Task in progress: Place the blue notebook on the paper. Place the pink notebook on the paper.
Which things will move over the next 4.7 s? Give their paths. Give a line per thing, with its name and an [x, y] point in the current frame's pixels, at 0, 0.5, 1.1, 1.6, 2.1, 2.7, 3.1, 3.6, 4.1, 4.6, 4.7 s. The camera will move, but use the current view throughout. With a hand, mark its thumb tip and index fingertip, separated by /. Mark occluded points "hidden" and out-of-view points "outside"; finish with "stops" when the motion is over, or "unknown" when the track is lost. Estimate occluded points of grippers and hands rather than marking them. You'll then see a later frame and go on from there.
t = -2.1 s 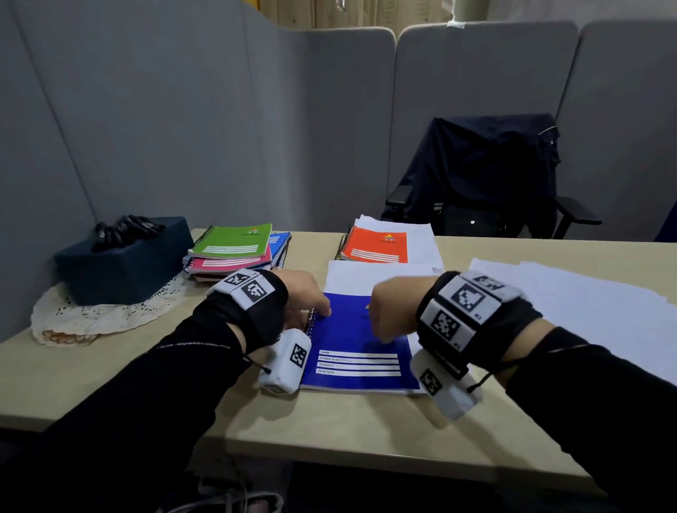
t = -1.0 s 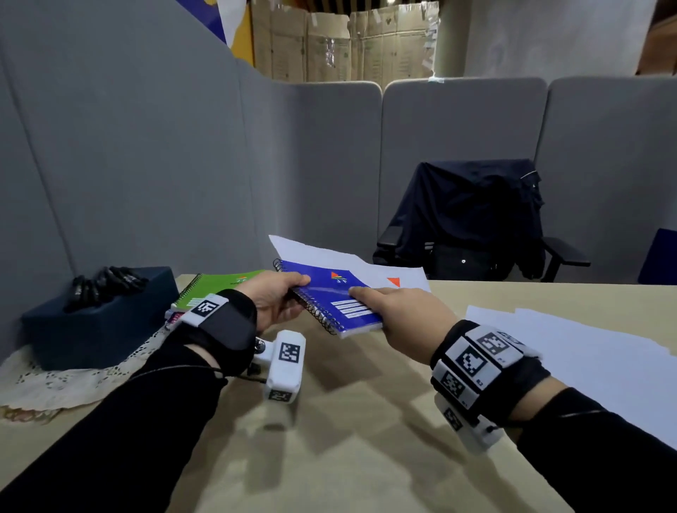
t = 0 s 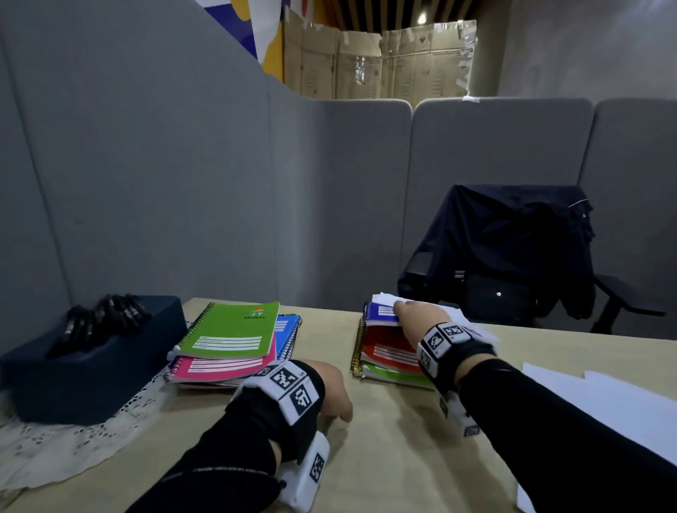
dark blue spiral notebook: [385, 313] [398, 338] [407, 344] stops
green spiral notebook: [230, 329] [230, 329] [237, 328] [238, 314] [326, 315] [405, 482] outside outside outside outside outside
white paper sheet: [423, 307] [431, 315] [441, 323] stops
white paper sheet: hidden hidden hidden hidden hidden outside outside outside outside [571, 377] [526, 362]
left hand: [352, 410]/[330, 414] [341, 405]/[324, 407] [215, 349]/[192, 339] [190, 319]/[198, 318] [270, 335]/[286, 335] outside/[349, 468] [407, 481]/[364, 454] outside/[431, 475] [442, 468]/[413, 466] [383, 427]/[372, 431] [378, 430]/[364, 434]
right hand: [408, 317]/[401, 310] [391, 383]/[395, 344] [387, 380]/[400, 361] [382, 387]/[401, 361] [360, 318]/[370, 346] [447, 482]/[460, 496] [589, 485]/[621, 491] outside/[558, 454] [601, 469]/[604, 480] [610, 369]/[622, 388] [570, 362]/[575, 376]

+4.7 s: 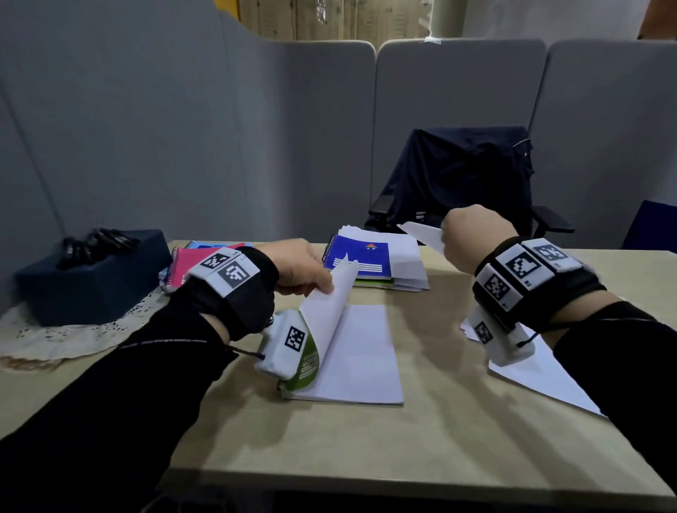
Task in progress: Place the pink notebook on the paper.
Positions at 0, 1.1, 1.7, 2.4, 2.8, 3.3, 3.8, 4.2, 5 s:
green spiral notebook: [336, 351] [295, 351] [294, 347] [346, 352] [348, 351] [345, 298] [330, 254] [370, 217] [353, 249]
white paper sheet: [426, 235] [352, 299] [357, 316] [353, 291] [353, 291] [369, 247] [324, 225] [347, 230] [377, 231]
left hand: [328, 291]/[316, 288] [268, 267]/[275, 281] [292, 253]/[299, 287] [310, 321]/[311, 345] [303, 326]/[295, 331] [306, 292]/[313, 290] [309, 242]/[318, 255] [319, 286]/[299, 299] [313, 303]/[296, 310]
right hand: [458, 236]/[458, 242] [331, 346]/[342, 340] [316, 376]/[332, 370] [354, 325]/[381, 329] [378, 352]/[379, 337] [350, 343]/[351, 300] [382, 262]/[352, 248] [412, 210]/[394, 198] [367, 262]/[355, 258]

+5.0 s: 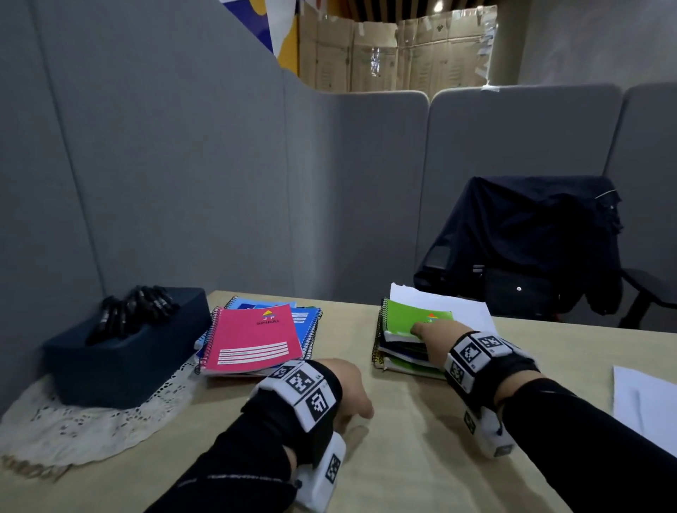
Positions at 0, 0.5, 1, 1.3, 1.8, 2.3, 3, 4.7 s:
green spiral notebook: [416, 323] [421, 337] [439, 348] stops
pink spiral notebook: [252, 338] [252, 338] [258, 326] [260, 330] [305, 303] [427, 387] outside outside
white paper sheet: [450, 308] [465, 318] stops
left hand: [372, 407]/[348, 411] [318, 353]/[310, 348] [301, 359]/[274, 355] [246, 364]/[260, 350] [273, 308]/[296, 294] [387, 397]/[407, 384] [467, 488]/[397, 456] [411, 462]/[387, 471]
right hand: [436, 346]/[418, 336] [401, 379]/[417, 350] [396, 382]/[424, 364] [398, 384]/[420, 360] [419, 329]/[411, 319] [437, 375]/[430, 367] [529, 484]/[542, 480] outside

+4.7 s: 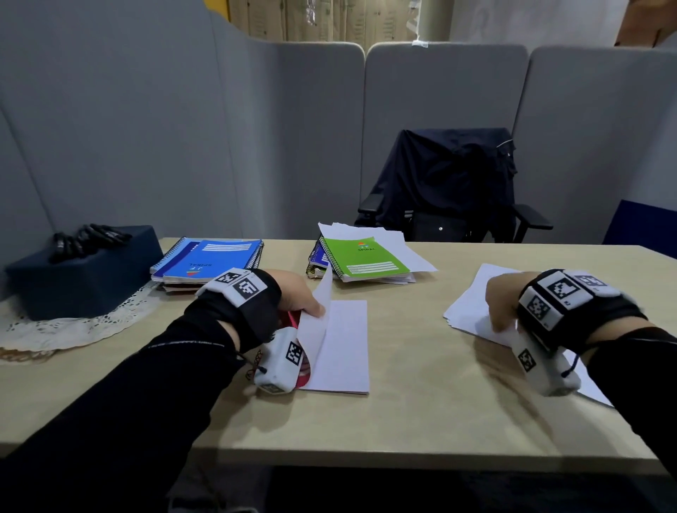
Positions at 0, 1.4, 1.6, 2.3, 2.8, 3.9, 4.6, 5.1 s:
pink spiral notebook: [323, 345] [276, 341] [297, 346] [296, 325] [321, 347] [323, 272] [319, 239] [363, 148]
white paper sheet: [508, 312] [345, 288] [366, 313] [375, 339] [387, 324] [317, 215] [296, 210] [371, 185]
left hand: [323, 312]/[308, 320] [251, 241]/[259, 272] [269, 248]/[277, 296] [289, 262]/[282, 304] [293, 305]/[271, 314] [276, 270]/[285, 264] [283, 224]/[292, 245] [304, 292]/[283, 306]
right hand: [498, 324]/[504, 313] [264, 382]/[288, 355] [347, 322]/[371, 305] [315, 347]/[303, 341] [417, 328]/[424, 314] [342, 276]/[354, 256] [367, 251]/[328, 222] [407, 154]/[390, 136]

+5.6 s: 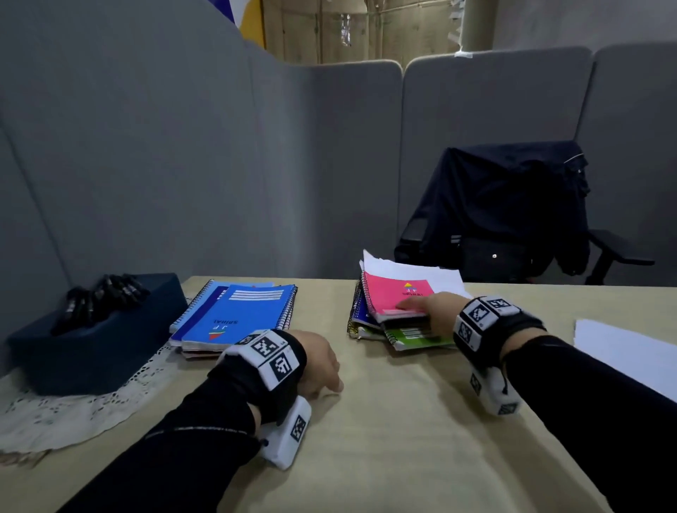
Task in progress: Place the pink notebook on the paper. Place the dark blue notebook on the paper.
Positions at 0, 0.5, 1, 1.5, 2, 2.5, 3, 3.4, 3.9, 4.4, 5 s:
pink spiral notebook: [400, 297] [403, 308] [417, 318] stops
light blue spiral notebook: [242, 314] [242, 314] [254, 304] [274, 289] [352, 363] [359, 477] [377, 502] [399, 509] [375, 507] outside [310, 501]
white paper sheet: [421, 275] [475, 324] stops
white paper sheet: [629, 354] [629, 354] [629, 354] [629, 354] [629, 354] [629, 354] [629, 354] outside [661, 427] [566, 306] [416, 413]
left hand: [343, 383]/[332, 374] [322, 345]/[308, 349] [276, 320]/[261, 327] [225, 276]/[241, 268] [266, 338]/[279, 331] [320, 400]/[339, 393] [429, 451]/[362, 422] [479, 502]/[388, 423] [436, 445]/[377, 436] [396, 411]/[363, 420] [289, 343]/[291, 340]
right hand: [430, 318]/[397, 302] [411, 364]/[400, 311] [393, 358]/[401, 316] [371, 341]/[381, 270] [388, 351]/[417, 351] outside/[374, 501] [581, 432]/[598, 411] [556, 454]/[613, 434] [621, 416]/[629, 421] [583, 299]/[612, 321] [338, 440]/[354, 467]

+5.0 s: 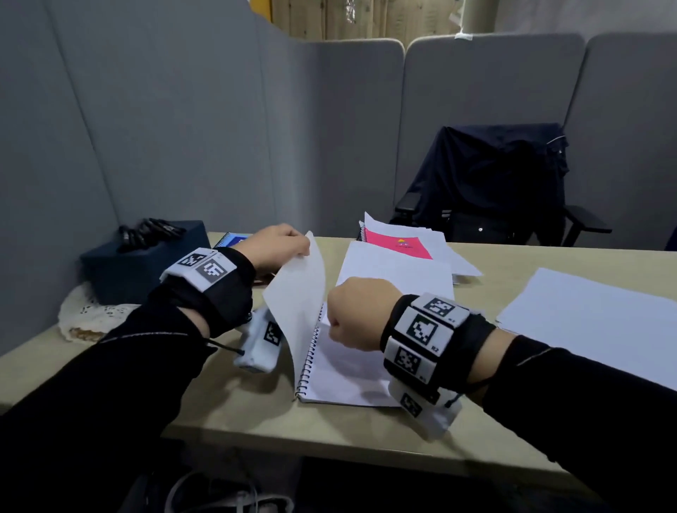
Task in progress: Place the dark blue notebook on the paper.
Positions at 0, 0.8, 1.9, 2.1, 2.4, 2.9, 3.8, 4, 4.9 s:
light blue spiral notebook: [323, 349] [317, 336] [364, 352] [364, 344] [359, 298] [364, 254] [379, 226] [389, 238] [390, 245]
dark blue spiral notebook: [235, 241] [235, 241] [235, 241] [235, 241] [235, 241] [235, 241] [235, 241] [235, 241] [268, 237]
white paper sheet: [397, 291] [385, 307] [396, 286] [400, 278] [396, 230] [357, 218] [378, 214] [413, 222] [415, 223]
left hand: [308, 250]/[308, 252] [321, 251]/[318, 268] [334, 325]/[317, 325] [334, 308]/[333, 310] [327, 264]/[335, 263] [332, 217]/[346, 239] [343, 288]/[320, 298] [344, 290]/[322, 295] [282, 259]/[266, 261]
right hand: [342, 314]/[354, 321] [302, 381]/[346, 378] [401, 368]/[396, 351] [395, 365]/[401, 352] [355, 344]/[359, 294] [400, 265]/[371, 228] [399, 231]/[389, 221] [398, 259]/[381, 248] [371, 267]/[382, 251]

